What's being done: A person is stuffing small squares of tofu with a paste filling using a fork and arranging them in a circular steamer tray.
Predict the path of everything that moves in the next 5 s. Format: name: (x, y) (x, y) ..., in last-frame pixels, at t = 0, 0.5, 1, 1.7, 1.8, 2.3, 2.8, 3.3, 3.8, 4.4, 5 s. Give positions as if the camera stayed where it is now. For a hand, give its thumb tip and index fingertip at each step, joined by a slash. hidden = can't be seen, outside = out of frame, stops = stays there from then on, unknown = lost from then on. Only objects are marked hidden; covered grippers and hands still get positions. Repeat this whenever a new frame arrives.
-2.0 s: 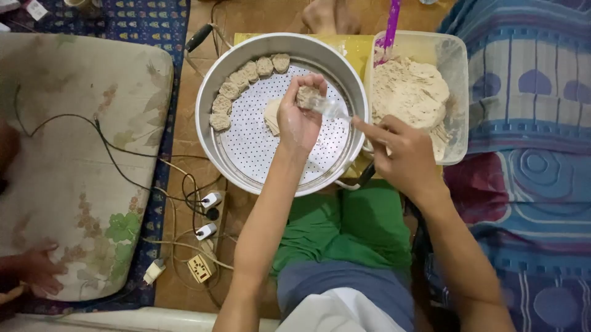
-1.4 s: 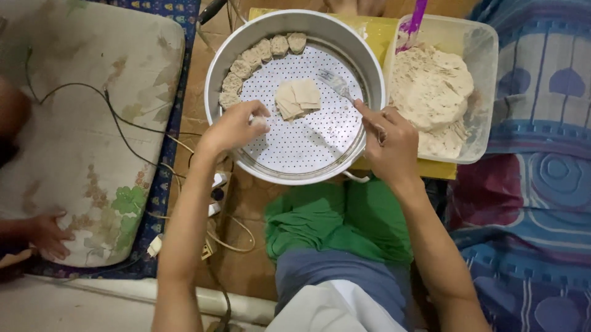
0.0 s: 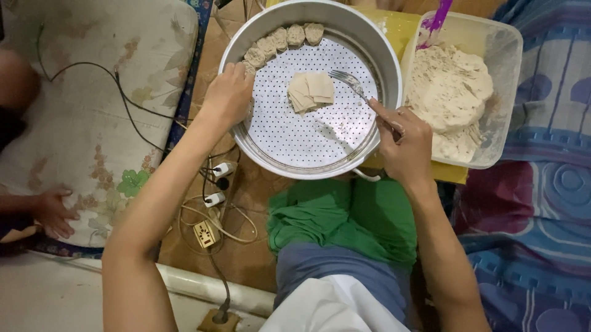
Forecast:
metal fork: (362, 93) (365, 91) (366, 93) (366, 94) (366, 94) (366, 95) (365, 94) (367, 92) (391, 90) (466, 82) (464, 52)
thin tofu square: hidden hidden hidden hidden hidden hidden (318, 84) (323, 75) (313, 52) (345, 73) (348, 77)
left hand: (244, 95)/(244, 87) (315, 98)/(311, 83) (313, 104)/(320, 88) (314, 97)/(317, 86) (315, 98)/(316, 89) (312, 98)/(320, 81) (312, 95)/(321, 83) (314, 65)/(319, 64) (307, 17)/outside (363, 50)/(356, 40) (364, 56)/(357, 43)
right hand: (380, 118)/(372, 100) (381, 117)/(376, 99) (383, 116)/(374, 100) (384, 116)/(374, 102) (383, 116)/(374, 101) (382, 120)/(374, 101) (383, 119)/(375, 101) (383, 120)/(377, 100) (394, 115)/(392, 95) (487, 101)/(472, 86) (486, 69)/(477, 74)

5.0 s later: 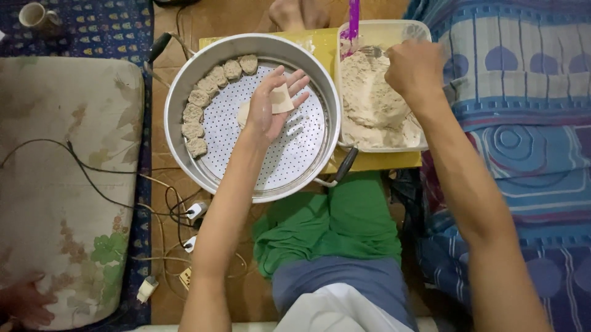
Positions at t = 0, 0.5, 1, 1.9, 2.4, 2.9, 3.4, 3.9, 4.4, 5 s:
metal fork: (381, 53) (378, 59) (375, 67) (315, 102) (323, 102) (317, 101) (396, 79) (378, 74) (375, 75) (369, 72)
left hand: (286, 79)/(282, 67) (289, 77)/(281, 64) (289, 76)/(283, 64) (265, 65)/(295, 55) (292, 88)/(282, 48) (282, 80)/(275, 44) (293, 92)/(289, 52) (296, 95)/(291, 55) (293, 90)/(290, 53) (271, 68)/(288, 51)
right hand: (403, 63)/(398, 69) (398, 65)/(385, 58) (396, 72)/(380, 83) (352, 123)/(323, 105) (350, 116)/(334, 105) (356, 122)/(328, 105) (417, 88)/(403, 78) (388, 74)/(385, 78) (383, 77)/(378, 76) (377, 81)/(372, 72)

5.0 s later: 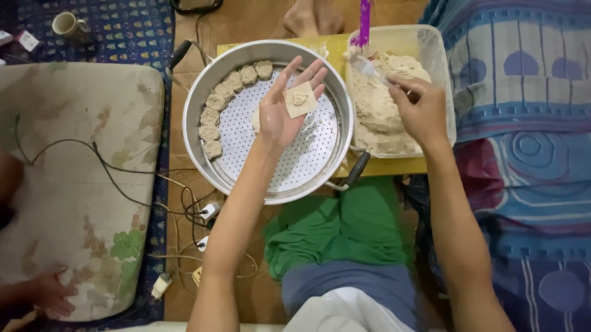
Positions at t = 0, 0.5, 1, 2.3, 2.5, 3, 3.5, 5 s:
metal fork: (382, 77) (332, 110) (343, 106) (386, 71) (385, 72) (388, 75) (399, 74) (344, 98)
left hand: (286, 74)/(302, 58) (304, 88)/(302, 57) (297, 91)/(284, 49) (307, 83)/(310, 69) (308, 89)/(308, 67) (300, 85)/(305, 65) (295, 77)/(307, 63) (303, 87)/(302, 60)
right hand: (391, 87)/(385, 77) (368, 130)/(341, 115) (377, 123)/(355, 112) (402, 82)/(404, 85) (394, 77)/(387, 76) (395, 80)/(389, 75) (410, 83)/(408, 74) (376, 112)/(355, 105)

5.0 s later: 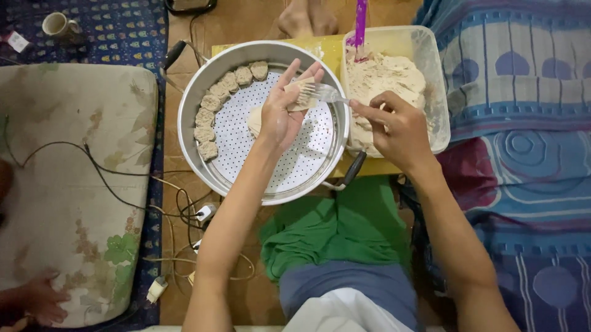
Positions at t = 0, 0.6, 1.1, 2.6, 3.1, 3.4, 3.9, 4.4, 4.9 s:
metal fork: (340, 99) (339, 105) (403, 80) (391, 78) (397, 77) (354, 98) (359, 108) (349, 109) (347, 105)
thin tofu square: (301, 94) (301, 95) (298, 96) (297, 96) (299, 94) (314, 92) stops
left hand: (299, 88)/(297, 61) (302, 90)/(298, 62) (299, 92)/(305, 67) (299, 90)/(300, 64) (291, 77)/(302, 61) (302, 71)/(319, 54) (311, 87)/(306, 58) stops
right hand: (372, 113)/(350, 106) (373, 123)/(349, 112) (419, 87)/(407, 84) (398, 81)/(399, 87) (405, 87)/(399, 77) (381, 116)/(365, 106) (391, 125)/(368, 113) (384, 131)/(358, 117) (379, 129)/(354, 112)

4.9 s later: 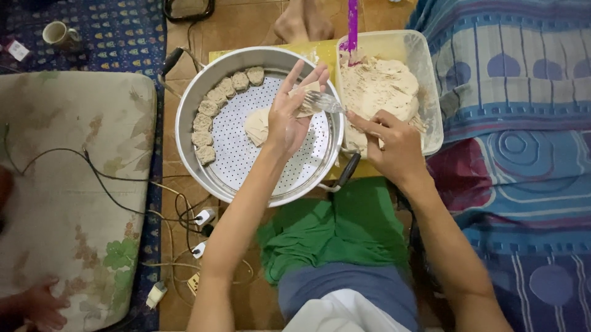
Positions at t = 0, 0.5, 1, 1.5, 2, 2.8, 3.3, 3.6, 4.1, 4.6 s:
metal fork: (342, 108) (343, 111) (349, 113) (395, 81) (391, 76) (387, 76) (356, 92) (340, 108) stops
left hand: (308, 90)/(303, 61) (306, 91)/(301, 61) (298, 88)/(295, 61) (304, 91)/(295, 65) (306, 97)/(297, 69) (306, 93)/(300, 69) (296, 85)/(305, 69) (305, 91)/(306, 65) stops
right hand: (373, 130)/(348, 114) (374, 130)/(351, 117) (383, 132)/(358, 118) (416, 110)/(397, 86) (411, 80)/(411, 90) (399, 84)/(387, 79) (377, 109)/(366, 101) (364, 118)/(345, 111) (374, 125)/(351, 115) (372, 122)/(353, 112)

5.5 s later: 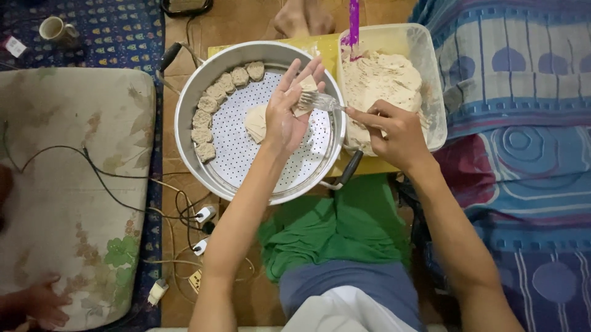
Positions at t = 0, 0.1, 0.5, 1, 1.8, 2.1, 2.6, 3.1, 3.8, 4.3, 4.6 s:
metal fork: (338, 106) (340, 104) (340, 105) (410, 80) (389, 78) (388, 80) (405, 65) (395, 67) (379, 73) (336, 106) (342, 108)
left hand: (301, 85)/(298, 59) (303, 86)/(299, 59) (301, 85)/(297, 59) (306, 94)/(302, 63) (308, 94)/(301, 63) (307, 94)/(300, 62) (309, 94)/(302, 64) (311, 95)/(300, 65) (285, 75)/(302, 63) (302, 85)/(301, 63) (298, 84)/(289, 61)
right hand: (376, 121)/(347, 112) (381, 123)/(350, 110) (375, 118)/(348, 109) (429, 92)/(418, 82) (397, 82)/(395, 81) (395, 87)/(393, 87) (429, 58)/(429, 63) (417, 62)/(418, 68) (391, 88)/(383, 80) (367, 124)/(344, 111) (376, 124)/(352, 117)

